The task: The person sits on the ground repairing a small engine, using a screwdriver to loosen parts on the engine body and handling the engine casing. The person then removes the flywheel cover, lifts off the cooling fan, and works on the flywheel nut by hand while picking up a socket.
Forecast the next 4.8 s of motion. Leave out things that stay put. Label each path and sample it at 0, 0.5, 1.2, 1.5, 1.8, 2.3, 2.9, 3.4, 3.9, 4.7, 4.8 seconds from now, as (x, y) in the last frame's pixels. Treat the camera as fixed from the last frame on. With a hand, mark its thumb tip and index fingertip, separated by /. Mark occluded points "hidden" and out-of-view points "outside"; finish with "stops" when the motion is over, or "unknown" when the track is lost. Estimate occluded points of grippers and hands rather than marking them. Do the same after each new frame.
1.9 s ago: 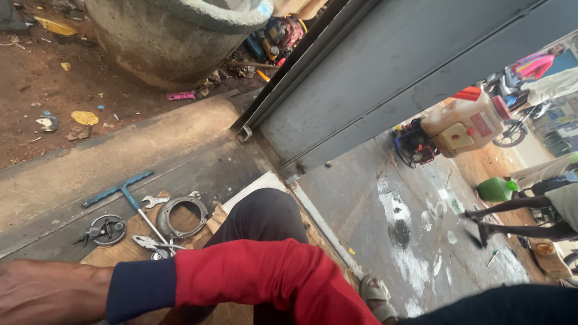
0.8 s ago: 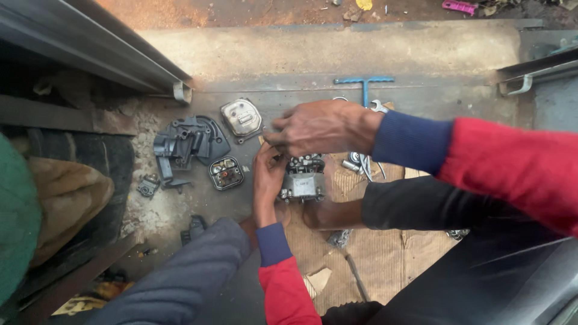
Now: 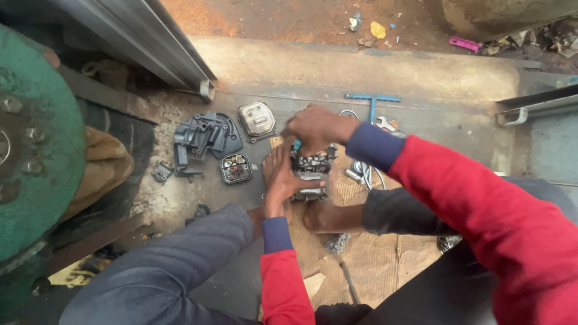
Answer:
teal T-handle driver with dark shaft: (296, 145) (289, 136) (288, 135) hidden hidden hidden hidden (315, 145) (367, 171) (349, 180) (349, 181)
left hand: (320, 188)/(289, 139) (319, 182)/(279, 138) (328, 178)/(283, 134) (324, 180)/(294, 139) (320, 181)/(295, 140) (325, 183)/(292, 143) (326, 181)/(292, 139) (327, 180)/(295, 140) (314, 179)/(315, 163) (325, 190)/(327, 186) (326, 191)/(328, 187)
right hand: (304, 155)/(288, 143) (286, 159)/(276, 160) (284, 156)/(278, 160) (282, 131)/(274, 122) (291, 113)/(298, 104) (326, 149)/(293, 150) (309, 150)/(300, 134) (303, 136)/(305, 119) (350, 172)/(347, 153) (336, 187)/(331, 170) (335, 189)/(331, 172)

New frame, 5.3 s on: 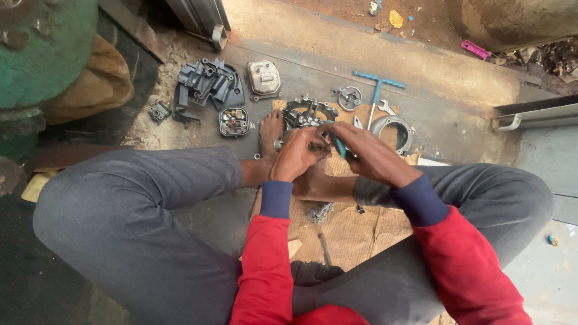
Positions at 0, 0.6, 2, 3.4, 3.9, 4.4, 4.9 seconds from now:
teal T-handle driver with dark shaft: (338, 144) (339, 143) (332, 142) (333, 142) (334, 144) (331, 131) (335, 143)
right hand: (351, 157)/(325, 123) (344, 136)/(359, 140) (342, 139)/(356, 147) (339, 136)/(347, 132) (343, 153)/(339, 132) (339, 144)/(356, 146) (340, 141)/(352, 142)

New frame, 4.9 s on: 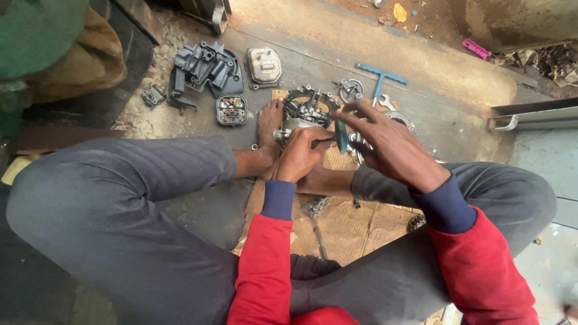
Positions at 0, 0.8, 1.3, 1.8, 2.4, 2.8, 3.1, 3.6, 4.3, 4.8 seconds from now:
teal T-handle driver with dark shaft: (340, 136) (340, 126) (339, 131) (333, 130) (328, 133) (330, 124) (332, 134) (331, 139) (329, 145) (327, 137)
left hand: (328, 143)/(335, 133) (326, 140)/(334, 131) (330, 142)/(332, 132) (330, 144)/(331, 135) (318, 147)/(320, 124) (300, 156)/(295, 113) (302, 155)/(296, 113) (304, 154)/(297, 115) (315, 157)/(299, 116) (311, 158)/(299, 119)
right hand: (345, 134)/(357, 136) (345, 132)/(362, 132) (345, 136)/(354, 128) (344, 133)/(356, 127) (330, 141)/(326, 117) (330, 136)/(314, 120) (340, 150)/(330, 119) (321, 154)/(315, 134) (333, 151)/(317, 150) (325, 140)/(325, 114)

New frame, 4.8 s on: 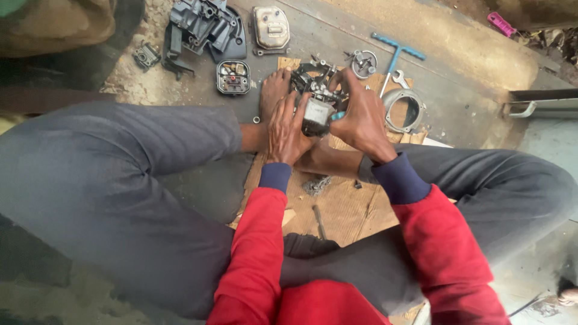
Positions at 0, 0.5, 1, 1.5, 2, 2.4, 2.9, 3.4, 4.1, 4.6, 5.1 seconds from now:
teal T-handle driver with dark shaft: (339, 116) (338, 119) (338, 105) (328, 88) (316, 91) (309, 104) (308, 99) (303, 96) (312, 94) (302, 81) (302, 86)
left hand: (317, 136)/(307, 93) (296, 135)/(279, 90) (292, 126)/(282, 117) (291, 119)/(284, 114) (290, 121)/(285, 115) (291, 122)/(286, 116) (301, 115)/(301, 99) (304, 102)/(300, 96) (304, 101)/(304, 90) (303, 101)/(301, 95) (299, 99)/(298, 87)
right hand: (336, 120)/(339, 91) (354, 129)/(336, 109) (358, 113)/(341, 92) (336, 95)/(328, 77) (320, 100)/(314, 82) (329, 111)/(299, 94) (301, 98)/(298, 75) (295, 97)/(291, 84) (317, 101)/(306, 76) (310, 92)/(333, 92) (329, 88)/(313, 71)

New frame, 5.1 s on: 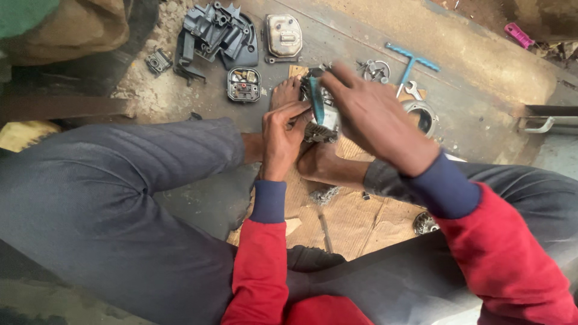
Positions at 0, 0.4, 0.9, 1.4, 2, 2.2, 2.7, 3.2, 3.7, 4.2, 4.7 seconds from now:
right hand: (344, 105)/(328, 87) (324, 108)/(340, 106) (323, 113)/(342, 100) (318, 100)/(339, 106) (318, 105)/(337, 106) (325, 106)/(338, 101) (332, 114)/(335, 99) (323, 106)/(340, 106) (347, 102)/(333, 82) (325, 118)/(325, 88) (327, 97)/(343, 98)

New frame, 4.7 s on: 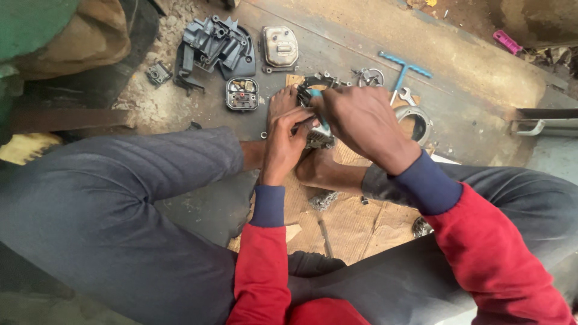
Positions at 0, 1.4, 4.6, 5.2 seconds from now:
teal T-handle driver with dark shaft: (318, 104) (320, 110) hidden (335, 105)
right hand: (323, 104)/(338, 105) (333, 114)/(319, 94) unknown

